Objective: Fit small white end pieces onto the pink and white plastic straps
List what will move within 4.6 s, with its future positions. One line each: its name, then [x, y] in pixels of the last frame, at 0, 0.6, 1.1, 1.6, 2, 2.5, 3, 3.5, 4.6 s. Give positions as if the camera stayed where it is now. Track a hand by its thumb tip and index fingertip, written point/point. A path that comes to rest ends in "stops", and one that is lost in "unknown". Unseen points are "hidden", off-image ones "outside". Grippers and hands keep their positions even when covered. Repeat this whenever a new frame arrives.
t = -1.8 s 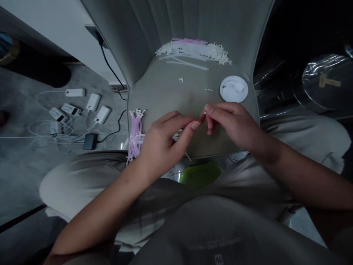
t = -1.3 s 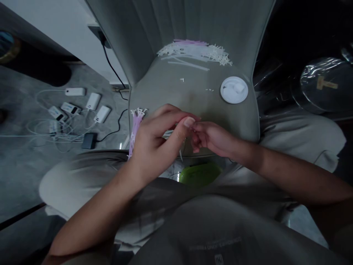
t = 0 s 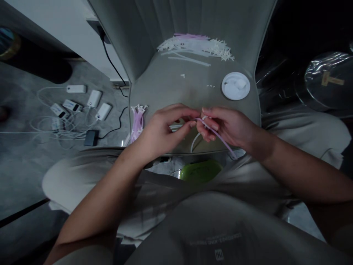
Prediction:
pink plastic strap: [217, 134] [212, 120] [210, 113] [226, 93] [246, 65] [237, 61] [234, 67] [240, 69] [245, 70]
white plastic strap with end piece: [196, 137] [204, 133] [209, 128] [222, 115] [236, 100] [226, 97] [222, 103] [228, 103] [231, 101]
bunch of white plastic straps: [174, 128] [174, 128] [174, 128] [174, 128] [174, 128] [174, 128] [174, 128] [174, 128] [156, 138]
left hand: [195, 125]/[203, 118] [183, 117]/[181, 112] [175, 114]/[175, 112] [183, 111]/[178, 115] [166, 102]/[164, 105] [120, 98]/[121, 97] [144, 124]/[135, 124] [136, 116]/[135, 122] [155, 139]/[155, 133]
right hand: [202, 108]/[218, 129] [204, 102]/[223, 123] [211, 96]/[227, 118] [231, 74]/[249, 101] [261, 46]/[282, 79] [254, 45]/[270, 69] [248, 53]/[263, 75] [255, 56]/[269, 78] [259, 59]/[272, 79]

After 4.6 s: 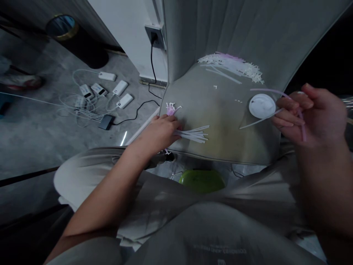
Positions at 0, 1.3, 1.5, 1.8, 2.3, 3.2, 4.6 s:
bunch of white plastic straps: [190, 135] [196, 139] [197, 140] stops
left hand: [180, 136]/[180, 131] [188, 137]/[190, 136] [191, 139]/[192, 138] [191, 140]/[192, 139] [195, 139]/[193, 140] [196, 142]/[195, 140] [196, 141]/[196, 138]

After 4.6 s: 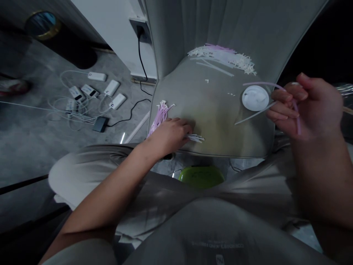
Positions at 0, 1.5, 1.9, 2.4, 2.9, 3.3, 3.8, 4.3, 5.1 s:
pink plastic strap: [279, 87] [223, 132] [224, 123] [240, 119] [245, 114] [258, 126] [254, 130] [256, 135] [254, 139]
white plastic strap with end piece: [259, 113] [221, 148] [223, 139] [253, 130] [264, 130] [281, 120] [277, 128] [270, 134] [265, 140]
bunch of white plastic straps: [192, 137] [167, 132] stops
left hand: [189, 138]/[189, 135] [213, 119]/[221, 121] [212, 104]/[222, 110] [235, 100]/[242, 97] [244, 102]/[269, 117] [256, 133]/[262, 139] [250, 139]/[262, 134] [252, 144]/[260, 146] [250, 144]/[251, 143]
right hand: [296, 78]/[305, 99] [233, 127]/[243, 152] [240, 118]/[236, 140] [269, 111]/[258, 129] [288, 103]/[268, 127] [286, 119]/[273, 144] [282, 130]/[275, 150] [276, 136]/[271, 154] [268, 143]/[280, 160]

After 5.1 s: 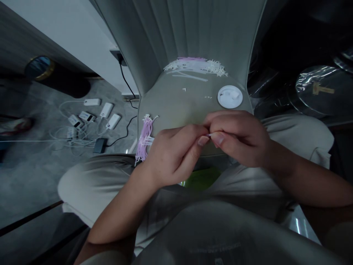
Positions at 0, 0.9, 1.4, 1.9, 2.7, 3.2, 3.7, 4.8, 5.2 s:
pink plastic strap: [208, 135] hidden hidden hidden [204, 133] [207, 132] [200, 133] [207, 133] [206, 133]
left hand: [203, 141]/[208, 140] [198, 143]/[202, 142] [198, 142]/[200, 141] [201, 142]/[200, 136] [199, 140]/[205, 138] [202, 139]/[206, 137] [203, 137]/[205, 131] [203, 137]/[209, 140] [202, 135]/[210, 139]

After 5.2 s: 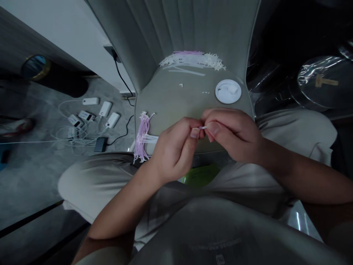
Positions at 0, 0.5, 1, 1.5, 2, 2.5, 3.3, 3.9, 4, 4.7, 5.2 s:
pink plastic strap: [200, 129] [200, 128] hidden hidden hidden hidden [202, 124] [197, 123] [196, 123] [190, 123] [193, 126]
white plastic strap with end piece: [205, 127] [203, 128] [202, 126] hidden hidden hidden [205, 122] [197, 144] [197, 144] [206, 118] [206, 123]
left hand: [196, 131]/[204, 135] [196, 131]/[205, 135] [196, 131]/[202, 135] [195, 134]/[197, 134] [196, 135]/[198, 130] [199, 134]/[201, 132] [203, 130]/[206, 126] [201, 129]/[204, 128] [202, 129]/[204, 128] [201, 122]/[202, 125] [204, 124]/[205, 130]
right hand: [205, 129]/[214, 143] [204, 127]/[213, 142] [203, 125]/[212, 141] [203, 126]/[214, 139] [203, 124]/[217, 140] [204, 123]/[214, 140] [207, 117]/[218, 137] [204, 123]/[215, 139] [204, 125]/[215, 139] [210, 111]/[218, 135] [210, 117]/[219, 137]

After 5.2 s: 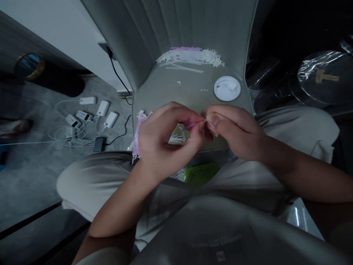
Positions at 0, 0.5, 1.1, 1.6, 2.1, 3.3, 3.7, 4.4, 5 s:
pink plastic strap: [191, 125] [191, 123] [194, 124] [194, 124] [194, 125] [198, 120] [196, 121] [194, 124] [195, 126]
white plastic strap with end piece: [204, 121] [204, 119] [206, 118] [199, 151] [200, 149] [204, 142] [205, 117] [199, 147] [196, 150]
left hand: [202, 122]/[204, 129] [202, 122]/[199, 126] [205, 122]/[202, 127] [204, 121]/[203, 126] [205, 123]/[202, 126] [206, 121]/[204, 122] [205, 122]/[201, 125] [206, 123]/[202, 125] [204, 125]/[204, 127]
right hand: [208, 115]/[218, 136] [208, 110]/[218, 136] [208, 108]/[216, 133] [205, 108]/[213, 133] [204, 109]/[212, 134] [215, 99]/[221, 130] [206, 105]/[217, 133] [206, 110]/[217, 134] [204, 113]/[215, 136]

